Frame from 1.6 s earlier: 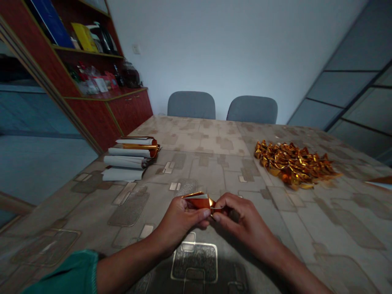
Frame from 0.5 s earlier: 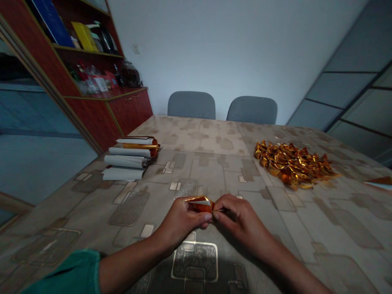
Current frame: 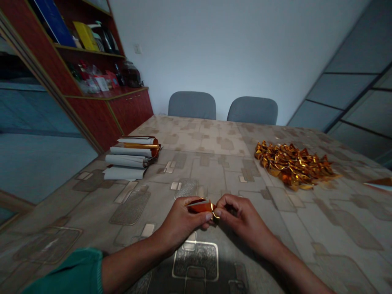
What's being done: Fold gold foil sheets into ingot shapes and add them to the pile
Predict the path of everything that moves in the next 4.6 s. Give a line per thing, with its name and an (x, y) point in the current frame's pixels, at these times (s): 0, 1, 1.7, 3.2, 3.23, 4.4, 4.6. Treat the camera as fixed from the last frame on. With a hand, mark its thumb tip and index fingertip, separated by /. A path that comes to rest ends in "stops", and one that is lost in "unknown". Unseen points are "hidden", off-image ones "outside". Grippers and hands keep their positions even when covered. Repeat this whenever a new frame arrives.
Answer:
folded gold foil piece: (203, 207) (202, 201) (202, 203) (215, 201) (215, 201) (213, 208) (213, 209)
left hand: (218, 215)/(212, 210) (212, 206)/(204, 204) (216, 209)/(207, 204) (210, 215)/(214, 210) (211, 216)/(214, 209) (214, 206)/(213, 209) (214, 207)/(213, 209)
right hand: (214, 209)/(218, 219) (217, 204)/(221, 214) (217, 203)/(221, 217) (222, 207)/(225, 211) (222, 208)/(225, 212) (217, 224)/(202, 217) (218, 228)/(205, 221)

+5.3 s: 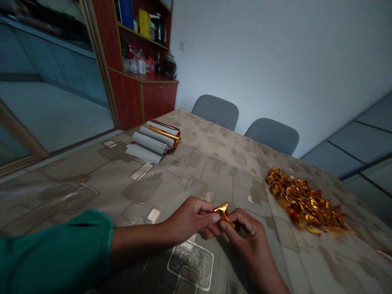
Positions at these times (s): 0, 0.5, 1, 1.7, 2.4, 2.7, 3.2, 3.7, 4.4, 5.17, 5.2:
left hand: (226, 217)/(224, 226) (226, 215)/(223, 224) (228, 220)/(223, 227) (227, 220)/(223, 225) (228, 223)/(224, 229) (227, 222)/(222, 229) (227, 218)/(224, 223) (225, 212)/(225, 218) (226, 218)/(226, 223) (224, 218)/(220, 224) (224, 218)/(219, 223)
right hand: (222, 220)/(225, 232) (221, 225)/(222, 231) (223, 220)/(225, 232) (224, 220)/(225, 232) (224, 218)/(227, 232) (221, 218)/(223, 231) (230, 217)/(225, 228) (246, 212)/(233, 217) (227, 217)/(226, 227) (220, 220)/(221, 225) (220, 221)/(220, 225)

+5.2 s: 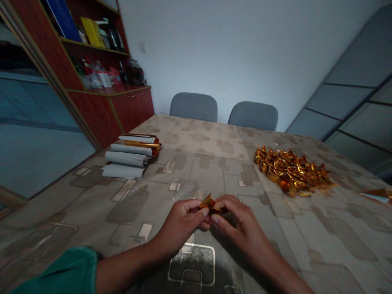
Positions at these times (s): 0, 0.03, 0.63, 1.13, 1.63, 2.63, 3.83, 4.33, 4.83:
left hand: (215, 212)/(214, 218) (215, 211)/(212, 217) (215, 216)/(215, 222) (213, 213)/(213, 219) (215, 212)/(212, 209) (213, 205)/(211, 210) (212, 206)/(210, 209) (216, 214)/(211, 215) (211, 205)/(204, 206)
right hand: (211, 215)/(213, 219) (211, 215)/(213, 219) (212, 211)/(213, 216) (216, 211)/(217, 202) (212, 210)/(217, 213) (216, 206)/(218, 208) stops

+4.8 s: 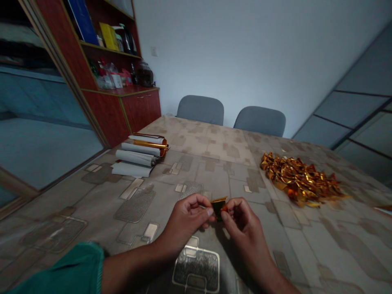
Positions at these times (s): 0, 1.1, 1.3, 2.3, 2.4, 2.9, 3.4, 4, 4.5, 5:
folded gold foil piece: (219, 207) (222, 236) (223, 241) (223, 238) (223, 237) (223, 229) (221, 222) (224, 221) (221, 223) (220, 223)
left hand: (218, 209)/(210, 209) (219, 225)/(210, 224) (221, 231)/(209, 227) (221, 228)/(216, 229) (221, 227)/(218, 228) (220, 222)/(222, 221) (217, 217)/(213, 218) (218, 215)/(214, 219) (218, 214)/(217, 206) (221, 217)/(213, 217)
right hand: (222, 211)/(225, 214) (227, 217)/(224, 240) (225, 223)/(221, 243) (226, 222)/(225, 243) (227, 221)/(226, 246) (226, 218)/(225, 231) (227, 213)/(235, 236) (232, 213)/(237, 232) (229, 214)/(239, 242) (226, 212)/(230, 234)

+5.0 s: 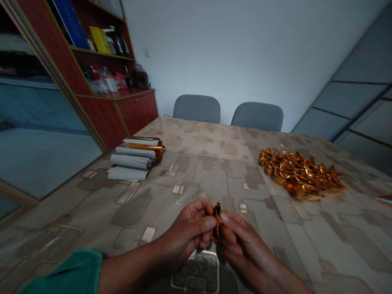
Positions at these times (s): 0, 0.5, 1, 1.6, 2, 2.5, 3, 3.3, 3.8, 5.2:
left hand: (217, 218)/(210, 217) (218, 215)/(208, 217) (220, 219)/(209, 217) (218, 221)/(209, 216) (216, 211)/(210, 214) (217, 216)/(211, 213) (213, 212)/(211, 212) (217, 220)/(211, 211) (216, 216)/(209, 214) (211, 215)/(214, 203)
right hand: (222, 212)/(228, 234) (221, 213)/(229, 238) (222, 213)/(229, 234) (222, 213)/(228, 234) (221, 214)/(229, 236) (224, 215)/(227, 229) (225, 213)/(232, 232) (223, 214)/(229, 232) (220, 216)/(218, 224) (226, 206)/(227, 218)

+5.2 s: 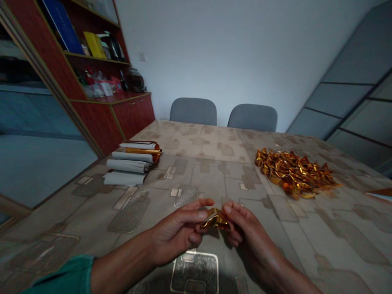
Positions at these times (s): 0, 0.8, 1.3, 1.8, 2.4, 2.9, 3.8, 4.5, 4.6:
folded gold foil piece: (215, 220) (214, 219) (215, 227) (215, 231) (214, 228) (211, 228) (211, 223) (213, 227) (213, 229)
left hand: (209, 217)/(212, 204) (213, 217)/(210, 213) (215, 219)/(213, 215) (221, 224)/(213, 220) (217, 219)/(212, 216) (217, 218)/(211, 216) (217, 217)/(212, 218) (212, 215)/(215, 220) (213, 215)/(215, 221)
right hand: (223, 207)/(224, 219) (220, 218)/(217, 226) (219, 222)/(220, 230) (211, 222)/(214, 234) (223, 211)/(221, 244) (216, 218)/(216, 240) (217, 218)/(218, 232) stops

